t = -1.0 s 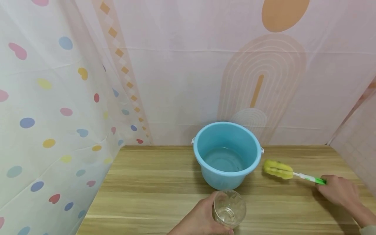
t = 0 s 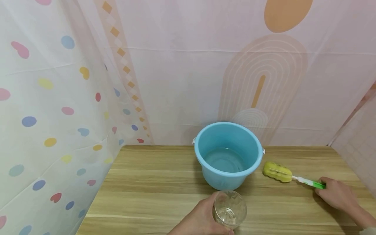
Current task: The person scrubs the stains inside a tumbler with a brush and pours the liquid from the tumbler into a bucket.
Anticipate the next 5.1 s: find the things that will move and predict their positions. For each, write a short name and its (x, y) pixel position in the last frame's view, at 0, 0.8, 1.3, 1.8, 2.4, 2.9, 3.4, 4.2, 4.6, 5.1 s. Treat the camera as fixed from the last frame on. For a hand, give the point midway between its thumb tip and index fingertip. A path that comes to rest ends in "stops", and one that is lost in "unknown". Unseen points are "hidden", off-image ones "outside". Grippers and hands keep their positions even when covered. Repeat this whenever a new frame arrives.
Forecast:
right hand: (307, 187) (306, 183) (304, 172) (298, 167) (289, 162) (279, 158) (268, 158) (249, 157) (247, 156) (246, 157)

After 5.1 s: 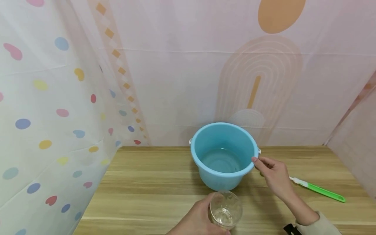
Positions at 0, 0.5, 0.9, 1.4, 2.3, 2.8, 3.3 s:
clear glass tumbler: (225, 210) (221, 211) (215, 209) (201, 202) (186, 192) (179, 176) (175, 165)
left hand: (219, 212) (216, 212) (210, 208) (198, 199) (182, 190) (175, 175) (172, 161)

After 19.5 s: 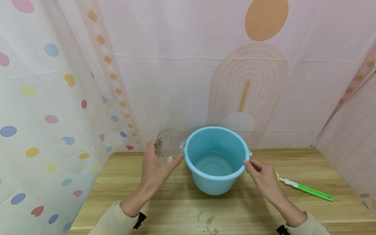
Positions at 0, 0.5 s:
clear glass tumbler: (170, 146) (165, 152)

